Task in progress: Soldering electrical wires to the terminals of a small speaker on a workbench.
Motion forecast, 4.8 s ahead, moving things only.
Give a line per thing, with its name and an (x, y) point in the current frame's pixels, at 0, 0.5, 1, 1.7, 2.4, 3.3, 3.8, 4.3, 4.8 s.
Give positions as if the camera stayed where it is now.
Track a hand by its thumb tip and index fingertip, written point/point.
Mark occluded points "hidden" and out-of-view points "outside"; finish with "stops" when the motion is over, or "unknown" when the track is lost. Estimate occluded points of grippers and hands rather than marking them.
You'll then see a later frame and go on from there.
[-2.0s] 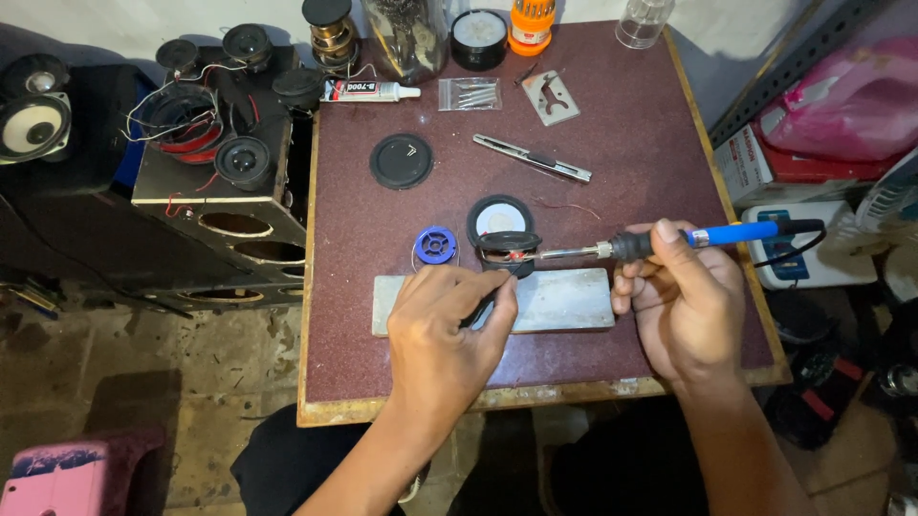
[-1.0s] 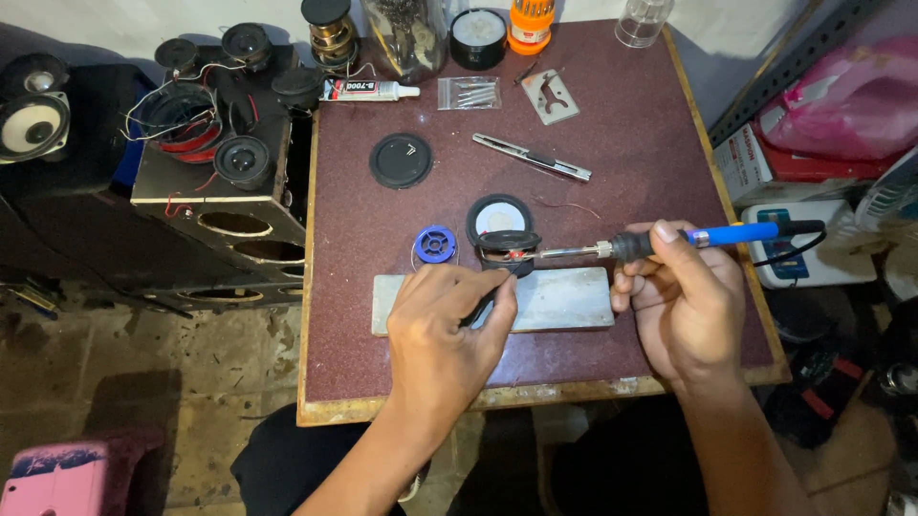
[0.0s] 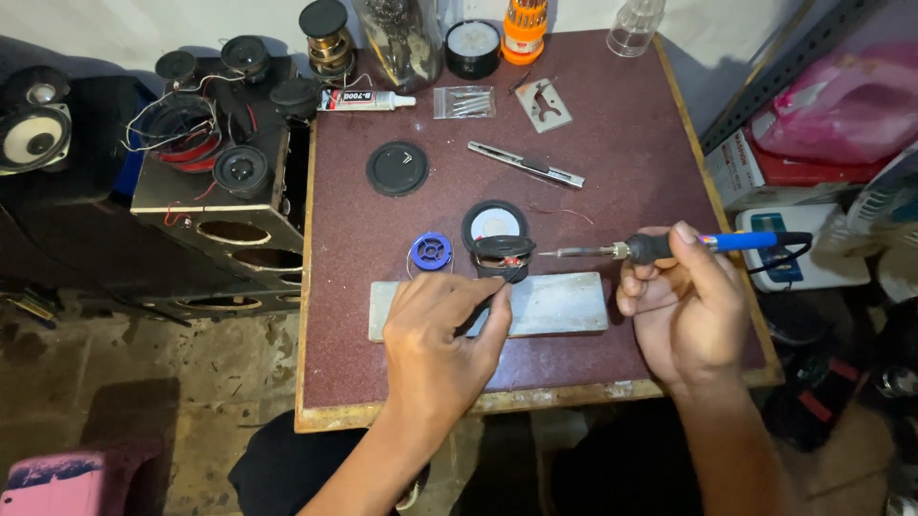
blue-handled soldering iron: (671, 247) (679, 239) (641, 252) (625, 274) (641, 270) (608, 256) (611, 262) (570, 292) (552, 307)
thin solder wire: (506, 278) (512, 299) (544, 313) (506, 315) (424, 285) (483, 282) (508, 303) (492, 307) (494, 327)
blue solder spool: (430, 252) (430, 252) (430, 252) (430, 252) (430, 252) (434, 269) stops
left hand: (501, 285)/(503, 290) (504, 302)/(502, 306) (532, 322)/(526, 322) (496, 327)/(492, 327) (409, 302)/(416, 297) (479, 327)/(473, 324) (493, 341)/(486, 341) (486, 323)/(485, 312) (485, 331)/(489, 331)
right hand: (678, 226)/(641, 234) (688, 242)/(661, 210) (591, 292)/(610, 230) (561, 316)/(598, 258) (587, 291)/(613, 245) (553, 275)/(572, 220) (544, 273)/(571, 222) (507, 304)/(528, 258) (500, 339)/(507, 300)

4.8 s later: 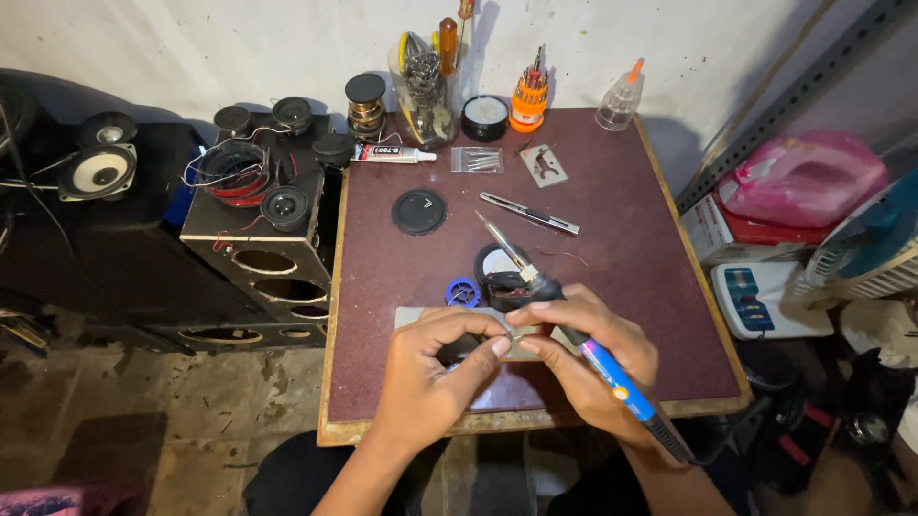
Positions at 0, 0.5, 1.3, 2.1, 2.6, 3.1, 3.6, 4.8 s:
blue-handled soldering iron: (565, 317) (571, 318) (575, 315) (583, 319) (582, 324) (585, 318) stops
thin solder wire: (515, 335) (516, 334) (514, 333) (522, 328) (519, 343) (522, 333) (521, 333) (535, 333)
left hand: (506, 341)/(508, 342) (510, 341)/(511, 334) (505, 337)/(504, 343) (515, 332)/(510, 341) (507, 347)/(505, 334) (515, 341)/(516, 339) (516, 340)/(517, 343) (534, 336)/(534, 345)
right hand: (521, 344)/(529, 310) (523, 336)/(536, 304) (526, 335)/(538, 297) (528, 329)/(548, 304) (536, 338)/(547, 317) (535, 336)/(550, 303) (552, 327)/(558, 288) (549, 327)/(559, 287)

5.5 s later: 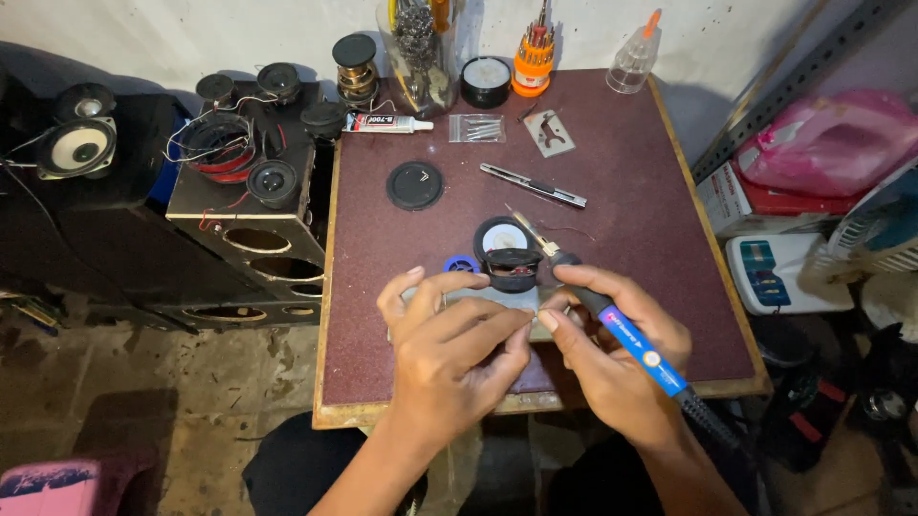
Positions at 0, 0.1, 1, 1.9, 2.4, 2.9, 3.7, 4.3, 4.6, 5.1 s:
blue-handled soldering iron: (592, 301) (593, 302) (591, 301) (644, 285) (600, 290) (596, 290) (601, 301) (602, 296) (598, 302) (593, 301)
thin solder wire: (534, 314) (535, 315) (536, 320) (522, 305) (539, 318) (545, 328) (542, 322) (541, 324) (538, 331) (534, 335)
left hand: (525, 313)/(526, 328) (526, 315)/(527, 329) (531, 327)/(531, 332) (515, 311)/(516, 320) (530, 319)/(533, 324) (537, 334)/(539, 340) (536, 328)/(535, 334) (534, 328)/(533, 335) (531, 334)/(533, 336) (528, 339)/(535, 338)
right hand: (547, 311)/(566, 268) (545, 308)/(564, 267) (546, 316)/(559, 280) (623, 299)/(624, 258) (555, 318)/(568, 283) (561, 320)/(570, 292) (555, 320)/(573, 298) (555, 322)/(575, 285) (554, 329)/(577, 299) (551, 333)/(572, 304)

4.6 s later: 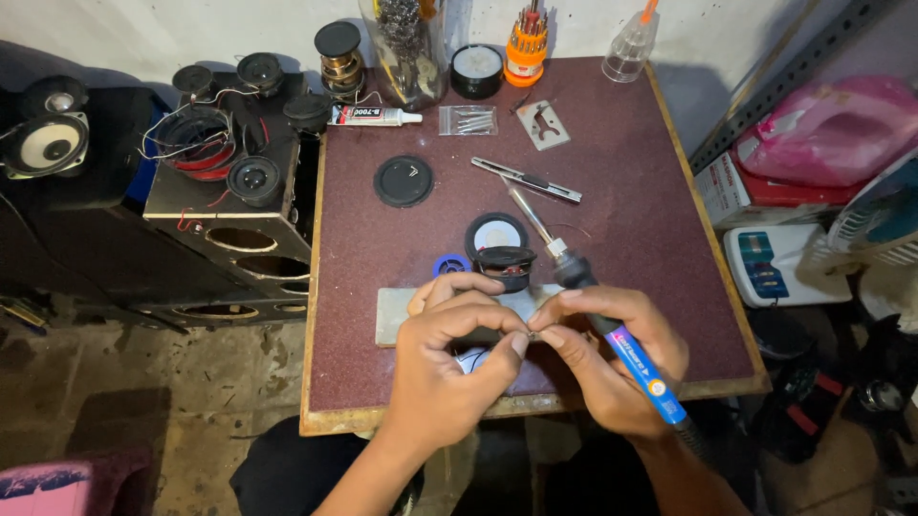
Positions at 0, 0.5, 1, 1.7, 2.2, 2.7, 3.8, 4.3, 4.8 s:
left hand: (524, 339)/(526, 341) (521, 343)/(527, 342) (521, 343)/(524, 344) (521, 324)/(524, 342) (522, 324)/(524, 343) (507, 325)/(507, 343) (524, 326)/(527, 339) (519, 336)/(519, 347) (515, 333)/(516, 344)
right hand: (547, 334)/(572, 302) (545, 337)/(566, 307) (548, 329)/(570, 293) (547, 330)/(576, 280) (545, 326)/(579, 281) (560, 322)/(579, 282) (549, 326)/(569, 273) (542, 323)/(552, 279) (543, 322)/(554, 278)

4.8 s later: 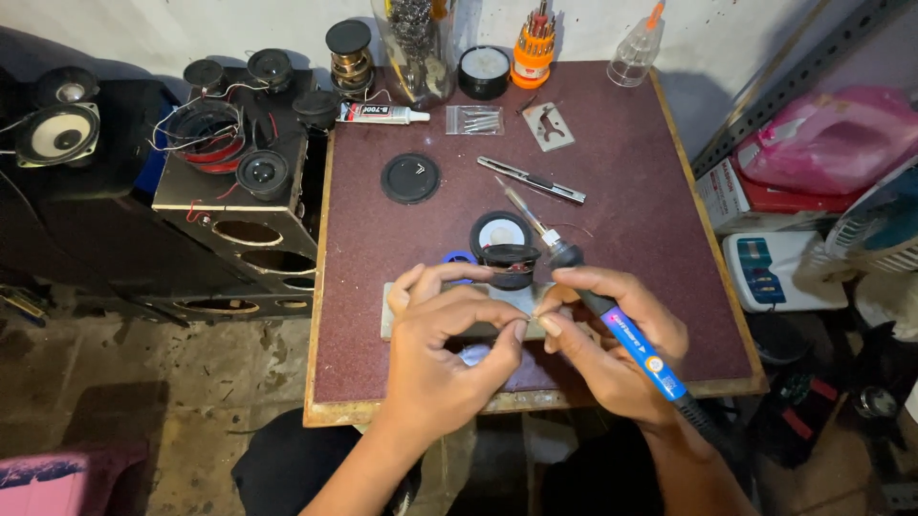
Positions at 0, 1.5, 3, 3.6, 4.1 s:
blue-handled soldering iron: (591, 291) (609, 355) stops
thin solder wire: (534, 318) (502, 277) stops
left hand: (521, 328)/(521, 338) (492, 276)/(495, 295) stops
right hand: (548, 317)/(560, 274) (595, 363)/(612, 342) stops

